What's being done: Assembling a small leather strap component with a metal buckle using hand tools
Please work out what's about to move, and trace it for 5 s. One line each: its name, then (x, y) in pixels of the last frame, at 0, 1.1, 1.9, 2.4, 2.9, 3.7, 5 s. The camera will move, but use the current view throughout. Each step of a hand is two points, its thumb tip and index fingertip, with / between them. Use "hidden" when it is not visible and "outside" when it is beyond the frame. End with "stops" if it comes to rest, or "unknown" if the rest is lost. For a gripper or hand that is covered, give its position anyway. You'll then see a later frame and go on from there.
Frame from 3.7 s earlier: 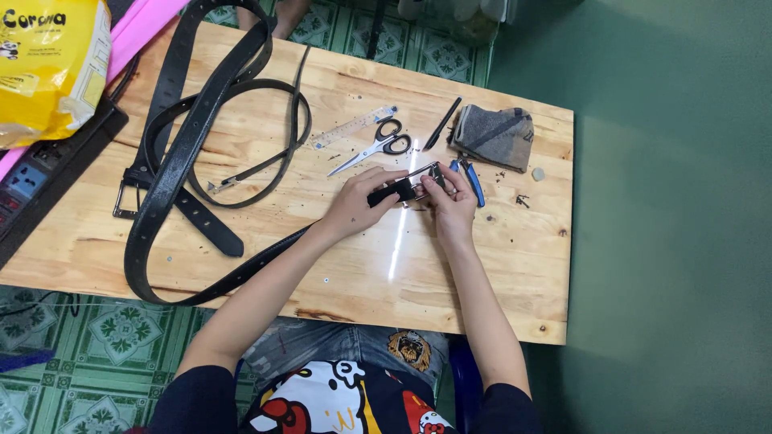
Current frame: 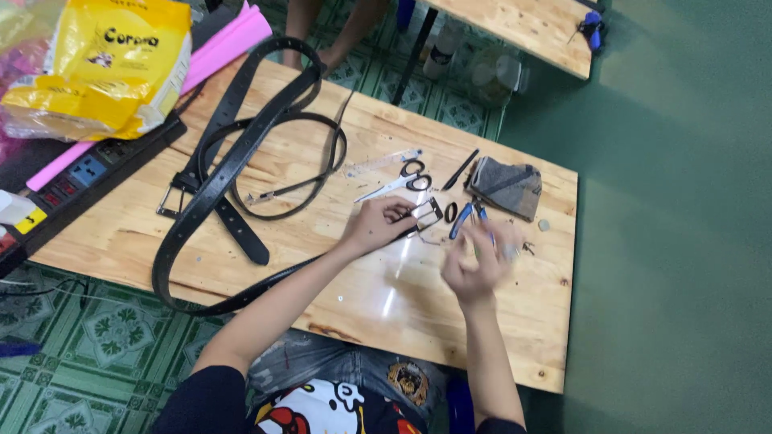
wide black leather belt with silver buckle: (203, 200) (209, 201) (216, 188) (197, 177) stops
narrow black leather belt: (280, 118) (280, 118) (280, 118) (280, 118) (297, 140) (388, 159) (437, 174)
left hand: (415, 221)/(414, 205) (423, 241)/(421, 222) (324, 152)/(333, 123) (309, 153)/(306, 152) (314, 150)/(321, 140) (387, 143)/(395, 151) (442, 166)/(462, 129)
right hand: (457, 243)/(458, 228) (435, 216)/(433, 213) (424, 226)/(420, 214) (419, 223)/(412, 217) (420, 225)/(411, 218) (417, 225)/(413, 217) (414, 235)/(417, 218)

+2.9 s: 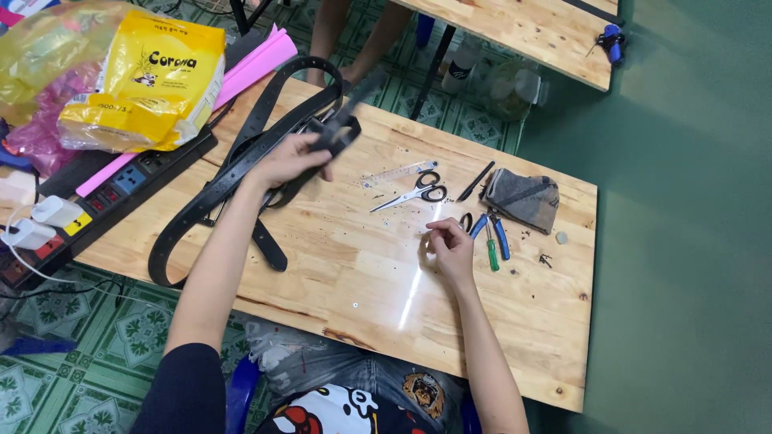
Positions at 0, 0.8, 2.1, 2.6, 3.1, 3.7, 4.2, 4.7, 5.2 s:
narrow black leather belt: (316, 151) (404, 166) (455, 176) (431, 183) (424, 183) (430, 188) (445, 171) (407, 186) (393, 178)
left hand: (332, 161)/(339, 152) (401, 154)/(409, 161) (453, 176)/(473, 140) (437, 147)/(447, 126) (447, 160)/(465, 139) (454, 164)/(474, 160) (456, 194)/(470, 166) (441, 180)/(446, 123) (378, 106)/(357, 64)
right hand: (433, 234)/(425, 227) (430, 234)/(426, 226) (427, 243)/(431, 227) (434, 243)/(430, 242) (400, 252)/(427, 258) (415, 242)/(431, 264) (440, 215)/(468, 237) (453, 210)/(483, 229) (538, 296)/(580, 279)

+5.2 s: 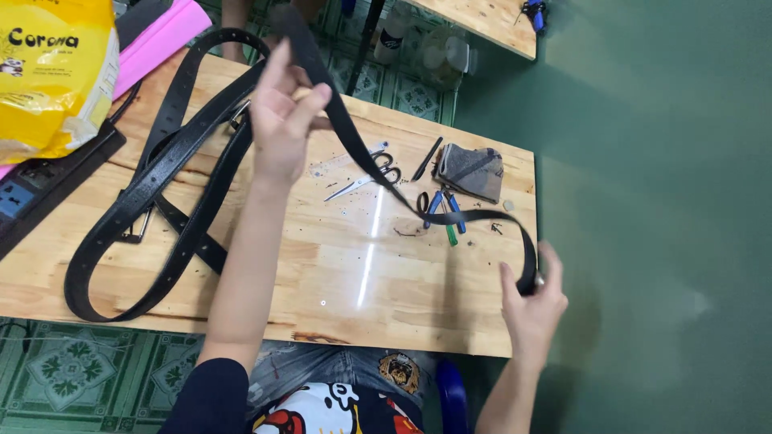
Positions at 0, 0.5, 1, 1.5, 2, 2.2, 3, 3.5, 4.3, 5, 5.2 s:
narrow black leather belt: (384, 181) (388, 184) (380, 179) (401, 280) (351, 241) (343, 236) (338, 237) (350, 223) (360, 217) (358, 226) (358, 230)
small green-handled screwdriver: (450, 230) (450, 230) (450, 230) (450, 230) (450, 230) (450, 230) (450, 230) (450, 230) (453, 214) (408, 218) (406, 217)
left hand: (330, 88)/(298, 37) (286, 60)/(241, 17) (339, 90)/(290, 38) (307, 371)/(271, 301) (333, 328)/(330, 331) (332, 301)/(328, 295) (254, 427)/(264, 393) (340, 284)/(326, 255) (380, 193)/(380, 179) (378, 193)/(380, 186) (383, 195)/(385, 188)
right hand: (504, 266)/(538, 245) (484, 340)/(468, 334) (482, 290)/(474, 290) (522, 165)/(508, 149) (389, 103)/(396, 76) (366, 129)/(382, 114) (354, 181)/(347, 193) (364, 183)/(356, 182) (447, 214)/(450, 214) (398, 211)/(396, 207) (402, 211)/(397, 205)

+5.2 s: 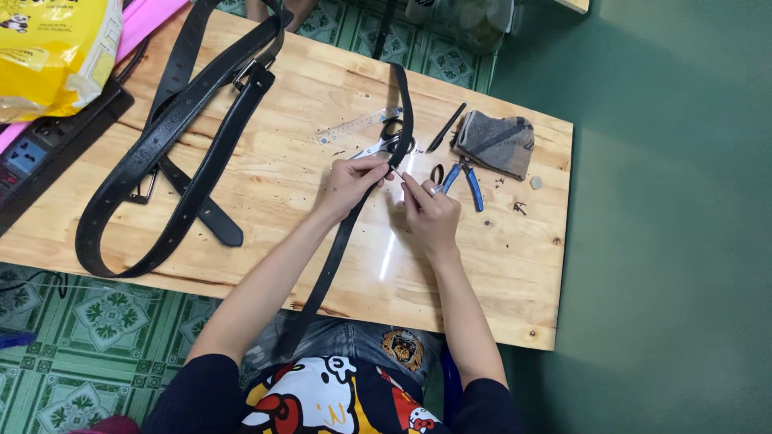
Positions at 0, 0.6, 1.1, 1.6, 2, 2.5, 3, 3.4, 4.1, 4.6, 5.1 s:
narrow black leather belt: (361, 204) (355, 219) (351, 223) (350, 210) (347, 214) (345, 219) (340, 223) (339, 223) (337, 221) (341, 225) (339, 229)
right hand: (407, 186)/(403, 180) (395, 185)/(394, 175) (403, 184)/(398, 178) (401, 179)/(400, 177) (397, 186)/(395, 181) (395, 187)/(397, 180) (398, 186)/(393, 190) (399, 187)/(393, 190) (396, 191)/(393, 185) (391, 193)/(397, 182) (397, 190)/(398, 183)

